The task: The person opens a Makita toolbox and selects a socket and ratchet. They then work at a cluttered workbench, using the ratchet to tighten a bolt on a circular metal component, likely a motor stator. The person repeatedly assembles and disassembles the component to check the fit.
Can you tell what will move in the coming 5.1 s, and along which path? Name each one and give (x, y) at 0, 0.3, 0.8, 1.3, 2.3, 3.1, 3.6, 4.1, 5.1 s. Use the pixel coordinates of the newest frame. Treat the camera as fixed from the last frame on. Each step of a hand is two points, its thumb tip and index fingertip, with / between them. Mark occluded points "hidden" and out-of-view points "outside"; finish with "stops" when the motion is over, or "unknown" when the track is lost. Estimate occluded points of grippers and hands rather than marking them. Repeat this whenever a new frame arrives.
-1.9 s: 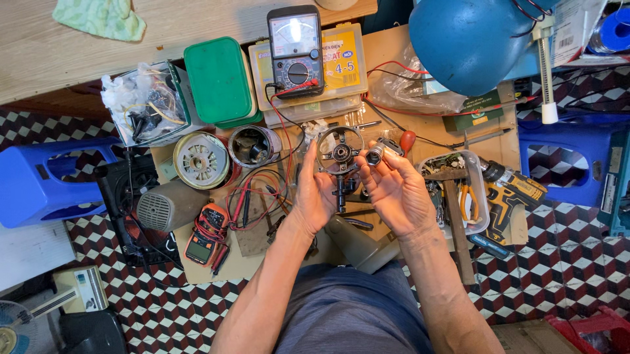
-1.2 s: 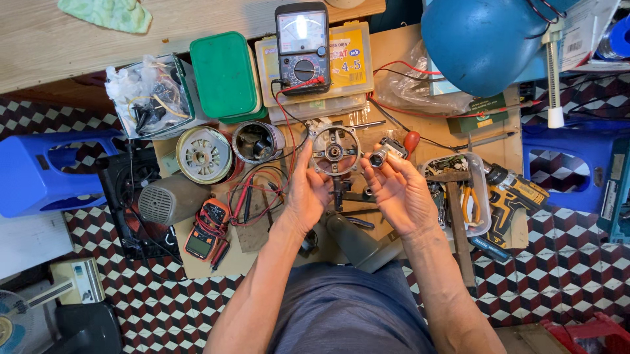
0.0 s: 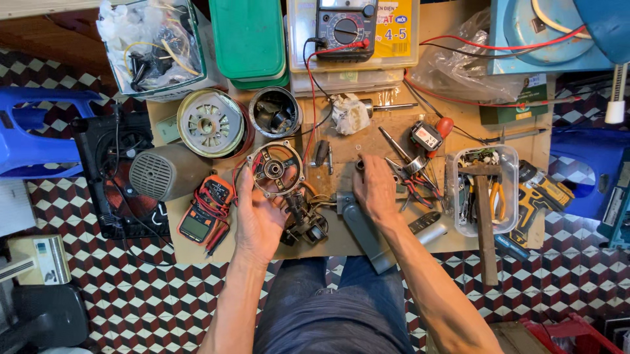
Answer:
round metal motor end cover: (275, 169) (272, 176) (263, 188) (274, 189) (325, 172) (327, 174) (334, 161) (350, 155) (325, 143)
motor rotor with steel shaft: (412, 165) (412, 165) (412, 165) (414, 164) (407, 164) (419, 165) (424, 160) (423, 163) (416, 166)
left hand: (244, 172)/(273, 166) (239, 180)/(269, 173) (230, 193)/(259, 185) (244, 190)/(274, 182) (297, 168)/(327, 172) (305, 170)/(329, 172) (321, 155)/(336, 158) (369, 158)/(342, 135) (392, 147)/(391, 140)
right hand: (359, 171)/(364, 157) (367, 157)/(371, 147) (362, 152)/(363, 146) (372, 150)/(370, 146) (394, 164)/(390, 158) (434, 170)/(431, 165) (444, 172)/(441, 170) (443, 169)/(439, 167) (431, 180)/(435, 171)

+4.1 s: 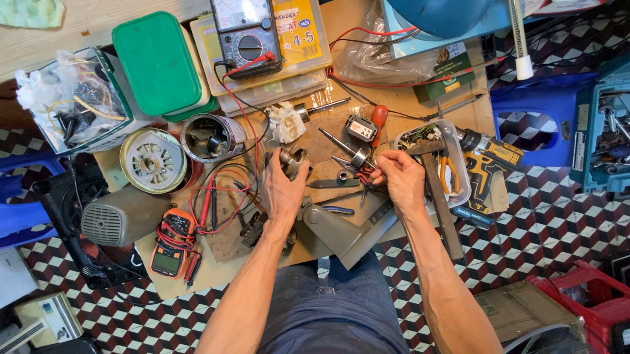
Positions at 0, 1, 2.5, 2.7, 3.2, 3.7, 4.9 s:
round metal motor end cover: (292, 163) (254, 156) stops
motor rotor with steel shaft: (360, 157) (359, 159) hidden hidden (336, 155) stops
small metal bushing: hidden hidden (372, 177) (362, 190) (476, 208) hidden hidden
left hand: (308, 164)/(279, 146) (335, 147)/(332, 140) (363, 191)/(372, 178) (363, 209)/(361, 178) (483, 244)/(474, 201) outside (312, 126)/(312, 124)
right hand: (381, 159)/(379, 156) (377, 170)/(380, 160) (377, 186)/(373, 179) (376, 199)/(373, 190) (490, 209)/(475, 198) outside/(627, 142) outside

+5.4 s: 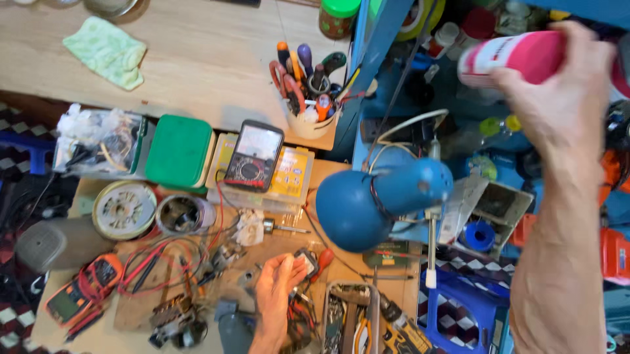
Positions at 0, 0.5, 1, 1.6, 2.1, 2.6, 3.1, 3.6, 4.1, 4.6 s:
white plastic jar with red label: (497, 61) outside (267, 350) (255, 304) (232, 313) (244, 324) (244, 322) (252, 326) outside (308, 343)
red round jar lid: (542, 56) outside outside outside outside outside outside outside outside outside
left hand: (285, 266)/(290, 261) (298, 339)/(305, 323) (252, 307)/(269, 304) (240, 275)/(253, 276) (235, 268)/(251, 272) (234, 322)/(244, 310) (235, 315)/(242, 306) (231, 285)/(259, 290) (257, 289)/(263, 289) (283, 223)/(288, 221)
right hand: (495, 93)/(548, 53) outside/(376, 353) outside/(282, 350) outside/(255, 341) outside outside/(222, 353) outside/(222, 351) outside outside outside

